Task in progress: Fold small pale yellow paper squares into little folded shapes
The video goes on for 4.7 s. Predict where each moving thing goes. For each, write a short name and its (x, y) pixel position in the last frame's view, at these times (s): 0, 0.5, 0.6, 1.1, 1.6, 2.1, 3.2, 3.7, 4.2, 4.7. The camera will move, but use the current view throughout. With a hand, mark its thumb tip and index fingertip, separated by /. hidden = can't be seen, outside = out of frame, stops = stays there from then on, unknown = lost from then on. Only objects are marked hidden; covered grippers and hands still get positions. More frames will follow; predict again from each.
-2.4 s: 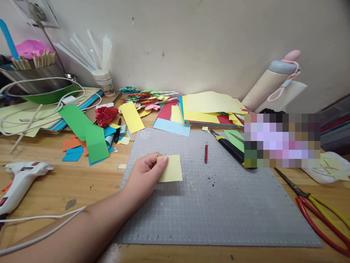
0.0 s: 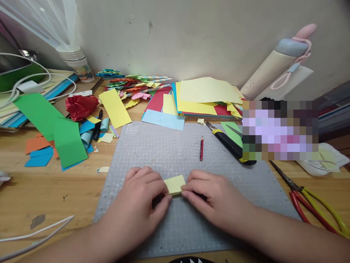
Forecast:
left hand: (168, 193)/(167, 202) (165, 184)/(159, 195) (165, 183)/(160, 194) (170, 188)/(163, 199) (170, 184)/(159, 193) (173, 195)/(175, 196) (169, 195)/(169, 192) (168, 184)/(172, 182) (168, 178)/(170, 190) (169, 177)/(170, 190)
right hand: (186, 192)/(183, 198) (182, 181)/(188, 188) (182, 180)/(188, 186) (182, 184)/(187, 192) (180, 180)/(187, 188) (181, 180)/(187, 188) (184, 192)/(184, 190) (180, 188)/(184, 194) (178, 181)/(180, 185) (178, 178)/(183, 187)

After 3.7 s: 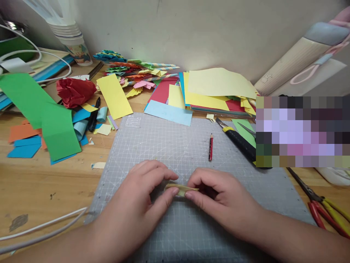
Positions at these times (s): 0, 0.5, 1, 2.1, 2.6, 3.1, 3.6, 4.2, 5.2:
small pale yellow paper square: (181, 190) (183, 183) (183, 185) (180, 197) (188, 196) (186, 195) (187, 205) (186, 215) (183, 194)
left hand: (173, 187)/(178, 185) (175, 181)/(176, 196) (175, 180)/(176, 195) (179, 197)/(181, 203) (182, 194)/(176, 209) (181, 194)/(174, 210) (184, 199)/(177, 214) (184, 197)/(179, 211) (180, 187)/(183, 198)
right hand: (187, 192)/(192, 200) (186, 185)/(188, 190) (187, 183)/(191, 193) (184, 195)/(191, 207) (184, 204)/(190, 210) (183, 202)/(191, 207) (185, 199)/(194, 210) (185, 206)/(199, 215) (183, 188)/(185, 201)

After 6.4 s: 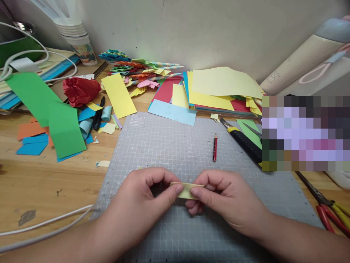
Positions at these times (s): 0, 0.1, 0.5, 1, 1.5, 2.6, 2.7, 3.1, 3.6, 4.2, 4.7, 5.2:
small pale yellow paper square: (186, 191) (186, 191) (185, 194) (187, 209) (188, 199) (186, 226) (186, 224) (192, 219) (192, 215) (194, 190) (193, 205) (193, 193)
left hand: (181, 185)/(182, 196) (182, 185)/(180, 195) (181, 185)/(177, 195) (190, 198)/(184, 203) (191, 199)/(178, 208) (186, 207)/(176, 223) (183, 209)/(177, 224) (186, 210)/(177, 226) (183, 211)/(177, 224) (188, 193)/(184, 197) (186, 204)/(178, 220) (184, 188)/(181, 207)
right hand: (187, 188)/(192, 199) (188, 188)/(192, 199) (186, 196)/(195, 206) (186, 204)/(197, 217) (192, 199)/(203, 215) (183, 215)/(196, 220) (184, 210)/(196, 224) (198, 203)/(203, 224) (196, 205)/(201, 228) (200, 175)/(204, 192) (194, 193)/(203, 208) (193, 177)/(195, 194)

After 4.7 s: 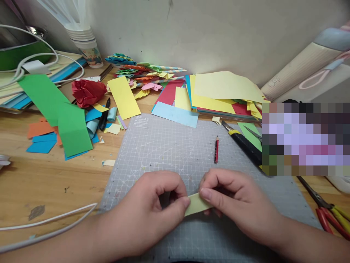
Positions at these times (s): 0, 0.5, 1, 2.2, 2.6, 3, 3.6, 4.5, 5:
small pale yellow paper square: (196, 203) (196, 191) (200, 198) (195, 196) (195, 198) (195, 196) (196, 198) (197, 210) (192, 206)
left hand: (189, 202)/(182, 217) (187, 187)/(184, 204) (192, 205)/(198, 206) (194, 194)/(187, 199) (194, 196)/(186, 204) (195, 196)/(188, 202) (194, 194)/(189, 204) (200, 208)/(190, 217) (187, 209)/(186, 214)
right hand: (197, 192)/(205, 206) (196, 177)/(198, 193) (195, 178)/(197, 190) (187, 202)/(192, 206) (186, 204)/(190, 213) (186, 204)/(194, 214) (191, 202)/(196, 215) (193, 207)/(203, 226) (200, 208)/(198, 222)

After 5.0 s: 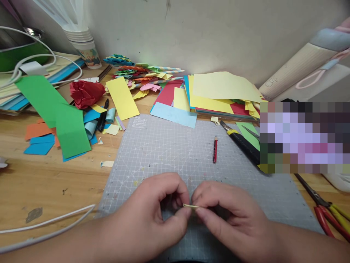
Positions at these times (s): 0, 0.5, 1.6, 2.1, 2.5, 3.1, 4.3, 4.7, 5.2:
small pale yellow paper square: (191, 207) (196, 206) (192, 224) (195, 216) (191, 207) (192, 199) (192, 194) (193, 199) (194, 189)
left hand: (185, 210)/(185, 215) (196, 205)/(191, 215) (191, 209)/(187, 224) (187, 210)/(179, 226) (186, 196)/(175, 214) (191, 190)/(183, 206) (195, 202)/(198, 192) (185, 186)/(185, 186) (186, 195)/(186, 198)
right hand: (198, 209)/(197, 223) (204, 212)/(204, 231) (189, 214)/(201, 223) (199, 207)/(206, 220) (194, 200)/(201, 209) (196, 200)/(196, 204) (196, 190)/(203, 203) (194, 183)/(194, 192) (194, 181)/(196, 191)

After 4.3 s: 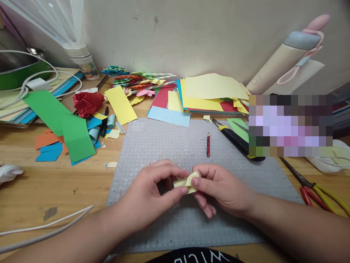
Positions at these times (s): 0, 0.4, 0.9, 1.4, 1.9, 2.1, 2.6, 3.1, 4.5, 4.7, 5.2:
small pale yellow paper square: (187, 183) (188, 186) (188, 178) (189, 177) (187, 173) (187, 174) (185, 180) (186, 188) (186, 184) stops
left hand: (189, 188)/(192, 181) (180, 176)/(180, 176) (182, 184)/(182, 186) (190, 197)/(188, 194) (185, 186)/(183, 189) (186, 183)/(181, 188) (182, 181)/(178, 187) (183, 177)/(181, 175) (184, 179)/(182, 177) (184, 179)/(182, 186) (184, 180)/(181, 187)
right hand: (189, 178)/(197, 190) (188, 173)/(189, 181) (188, 171)/(191, 180) (190, 168)/(189, 174) (189, 171)/(182, 171) (188, 172)/(182, 173) (186, 181)/(182, 192) (185, 180)/(183, 186) (187, 181)/(185, 186) (184, 190)/(185, 188) (183, 187)/(186, 190)

